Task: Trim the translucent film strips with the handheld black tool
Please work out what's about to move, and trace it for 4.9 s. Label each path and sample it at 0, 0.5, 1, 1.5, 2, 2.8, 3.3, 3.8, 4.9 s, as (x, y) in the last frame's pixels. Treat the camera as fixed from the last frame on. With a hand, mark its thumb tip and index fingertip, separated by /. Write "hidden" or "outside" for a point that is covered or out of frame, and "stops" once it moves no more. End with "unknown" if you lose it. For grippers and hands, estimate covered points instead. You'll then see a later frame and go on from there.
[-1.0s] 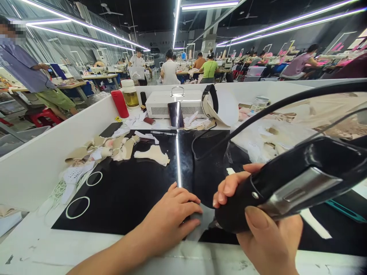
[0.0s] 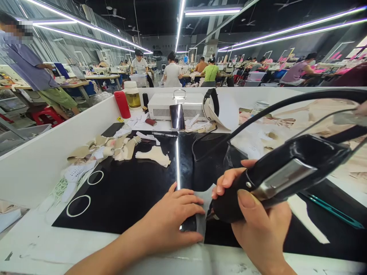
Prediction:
black handheld cutting tool: (281, 177) hidden (307, 163) (289, 158) (286, 158) (290, 152) (289, 160) (284, 160) (267, 140)
left hand: (201, 244)/(208, 219) (201, 245)/(210, 217) (205, 245)/(207, 221) (202, 242)/(209, 209) (201, 240)/(208, 208) (201, 240)/(208, 210) (200, 239)/(208, 209) (200, 240)/(208, 209) (187, 200)/(186, 198)
right hand: (235, 183)/(243, 167) (242, 201)/(245, 178) (257, 169)/(267, 155) (241, 167)/(249, 154) (242, 166)/(249, 153) (245, 159)/(253, 150) (241, 166)/(249, 153) (239, 166)/(247, 152) unknown

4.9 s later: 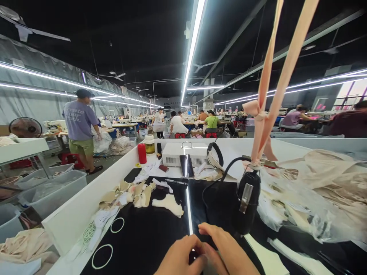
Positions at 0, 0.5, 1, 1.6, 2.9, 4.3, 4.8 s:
translucent film piece: hidden (174, 244) (168, 242) (169, 203) (172, 205) hidden hidden
left hand: (205, 262)/(203, 259) (174, 240)/(173, 229) (169, 237)/(166, 220) (165, 199)/(168, 190) (166, 203)/(169, 194) unknown

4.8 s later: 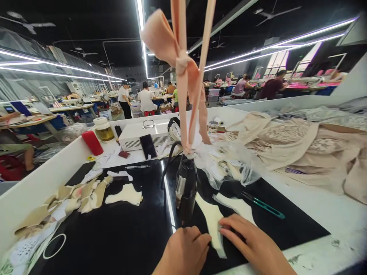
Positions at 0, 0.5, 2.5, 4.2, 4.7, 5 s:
translucent film piece: (213, 223) (213, 223) (215, 229) hidden (154, 273) (152, 265)
left hand: (205, 248)/(211, 248) (204, 242)/(211, 241) (206, 246)/(212, 239) unknown
right hand: (221, 230)/(218, 231) (217, 230)/(216, 240) (219, 235)/(218, 249) unknown

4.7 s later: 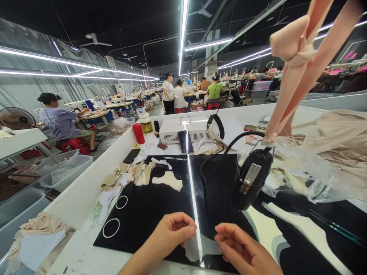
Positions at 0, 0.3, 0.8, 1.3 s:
translucent film piece: (201, 246) (195, 241) (191, 234) (193, 228)
left hand: (202, 229)/(196, 233) (192, 223)/(187, 227) (189, 217)/(184, 220) (188, 214)/(191, 216)

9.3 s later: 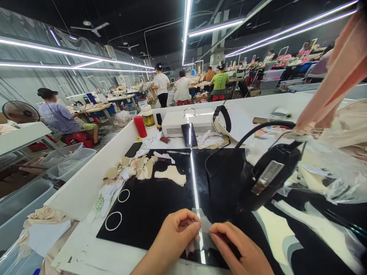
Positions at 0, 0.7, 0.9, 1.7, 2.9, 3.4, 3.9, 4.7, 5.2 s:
black handheld cutting tool: (270, 177) (270, 177) (270, 177) (270, 177) (270, 177) (261, 178) (252, 178) (238, 179) (238, 179)
translucent film piece: (202, 231) (200, 225) (200, 225) (198, 225) (208, 220) (213, 226) (218, 233) (219, 235) (220, 236)
left hand: (204, 223)/(200, 227) (191, 219)/(192, 223) (191, 219)/(191, 222) (188, 215)/(190, 219) (212, 226)/(206, 224) unknown
right hand: (215, 234)/(210, 237) (208, 224)/(204, 221) stops

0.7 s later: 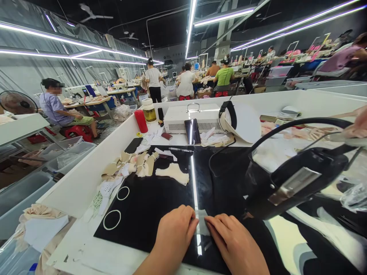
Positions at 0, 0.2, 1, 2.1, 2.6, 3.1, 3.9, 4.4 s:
black handheld cutting tool: (294, 182) (294, 182) (294, 182) (294, 182) (279, 182) (267, 182) (250, 182) (250, 182)
translucent film piece: (202, 226) (202, 226) (200, 226) (211, 221) (216, 228) (222, 235) (223, 239) (224, 239)
left hand: (192, 219)/(193, 223) (192, 220)/(193, 223) (190, 215)/(192, 219) (215, 228)/(209, 225) unknown

